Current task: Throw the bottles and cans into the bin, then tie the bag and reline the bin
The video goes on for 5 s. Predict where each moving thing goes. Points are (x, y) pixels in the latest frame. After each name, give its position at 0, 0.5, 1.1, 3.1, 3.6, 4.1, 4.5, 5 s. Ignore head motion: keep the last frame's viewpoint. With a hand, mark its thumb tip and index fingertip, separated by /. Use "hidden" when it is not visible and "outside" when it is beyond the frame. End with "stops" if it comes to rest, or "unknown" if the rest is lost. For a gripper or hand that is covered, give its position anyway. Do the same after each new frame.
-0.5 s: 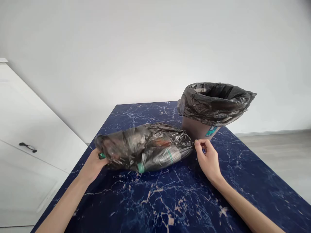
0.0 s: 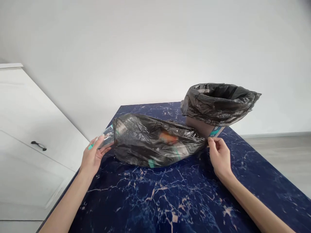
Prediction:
loose black plastic bag: (155, 141) (153, 145) (156, 151) (155, 153) (156, 152) (156, 154) (161, 152) (160, 159)
clear bottle with teal cap: (106, 139) (83, 140) (92, 143) (100, 132) stops
clear bottle with teal cap: (171, 155) (171, 155) (171, 155) (165, 160) (164, 159) (161, 158) (158, 157) (164, 167)
left hand: (106, 137)/(104, 137) (68, 135)/(76, 138) (104, 138)/(86, 132) (147, 167)/(150, 158) (143, 168)/(145, 158) unknown
right hand: (209, 138)/(208, 143) (207, 138)/(207, 143) (205, 140)/(206, 145) (193, 143)/(195, 147) (197, 140)/(199, 144) (194, 142)/(195, 146) (208, 136)/(209, 141) (204, 137)/(205, 141)

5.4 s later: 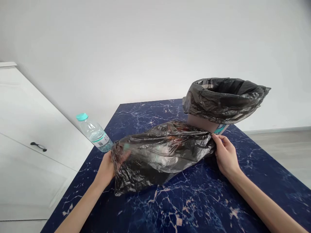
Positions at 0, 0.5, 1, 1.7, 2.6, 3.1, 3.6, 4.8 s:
loose black plastic bag: (161, 154) (155, 149) (157, 155) (159, 156) (160, 154) (149, 157) (162, 153) (174, 162)
clear bottle with teal cap: (152, 154) (82, 152) (77, 152) (75, 150) stops
left hand: (129, 152)/(130, 145) (71, 145)/(69, 134) (68, 137)/(57, 133) (91, 149)/(68, 148) (116, 145)/(127, 147) (150, 158)/(155, 150) unknown
right hand: (213, 133)/(213, 138) (212, 134)/(213, 139) (212, 135)/(212, 139) (211, 135)/(211, 139) (209, 135)/(210, 139) (194, 141)/(197, 143) (197, 141)/(196, 144) (236, 127)/(226, 126)

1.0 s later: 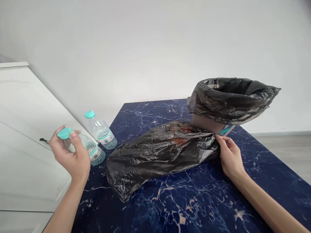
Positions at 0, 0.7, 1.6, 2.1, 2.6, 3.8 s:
loose black plastic bag: (160, 153) (162, 155) (164, 153) (153, 155) (165, 152) (177, 161)
left hand: (76, 133)/(67, 129) (98, 145)/(77, 143) (121, 142)/(132, 145) (153, 156)/(158, 148) unknown
right hand: (216, 135)/(217, 139) (216, 135)/(216, 139) (214, 135)/(214, 139) (199, 140)/(201, 143) (201, 141)/(200, 143) (242, 127)/(231, 126)

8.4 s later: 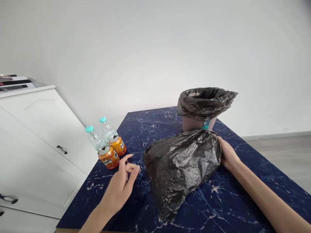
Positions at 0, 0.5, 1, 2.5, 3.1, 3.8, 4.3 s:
loose black plastic bag: (182, 168) (202, 170) (195, 195) (180, 184) (182, 190) (190, 170) (178, 169)
left hand: (136, 165)/(133, 156) (160, 157)/(162, 151) (172, 174)/(175, 162) (169, 164)/(169, 151) (148, 229)/(157, 218) (156, 155)/(160, 144) (166, 178)/(160, 160)
right hand: (211, 134)/(207, 136) (227, 152)/(226, 146) (222, 176)/(218, 153) (204, 172)/(200, 155) outside/(220, 198) (232, 175)/(232, 166) (205, 181)/(200, 162)

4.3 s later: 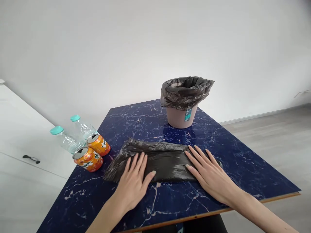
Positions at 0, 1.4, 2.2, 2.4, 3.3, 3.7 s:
loose black plastic bag: (164, 162) (166, 174) (178, 191) (191, 171) (190, 157) (216, 144)
left hand: (152, 173)/(146, 156) (140, 192)/(146, 173) (148, 182)/(170, 178) (164, 172)/(166, 153) (174, 161)/(177, 148) (162, 155)/(165, 147)
right hand: (189, 170)/(184, 152) (174, 206)/(163, 167) unknown

